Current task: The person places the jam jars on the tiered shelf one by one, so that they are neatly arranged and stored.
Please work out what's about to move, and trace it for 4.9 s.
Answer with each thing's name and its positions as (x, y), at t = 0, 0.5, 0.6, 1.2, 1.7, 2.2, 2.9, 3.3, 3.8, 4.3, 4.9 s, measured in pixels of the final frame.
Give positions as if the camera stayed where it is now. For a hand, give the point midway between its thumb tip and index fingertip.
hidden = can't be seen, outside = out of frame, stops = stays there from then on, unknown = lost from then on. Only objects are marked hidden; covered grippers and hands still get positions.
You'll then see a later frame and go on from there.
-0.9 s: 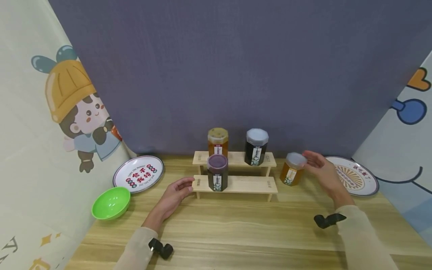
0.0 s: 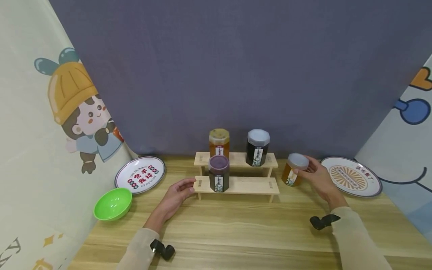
amber jam jar with white lid: (295, 170) (297, 171) (298, 171) (303, 169) (302, 168) (292, 169) (272, 175) (265, 176) (260, 177) stops
right hand: (302, 163) (305, 162) (306, 162) (311, 160) (312, 160) (300, 162) (278, 167) (272, 168) (265, 169) stops

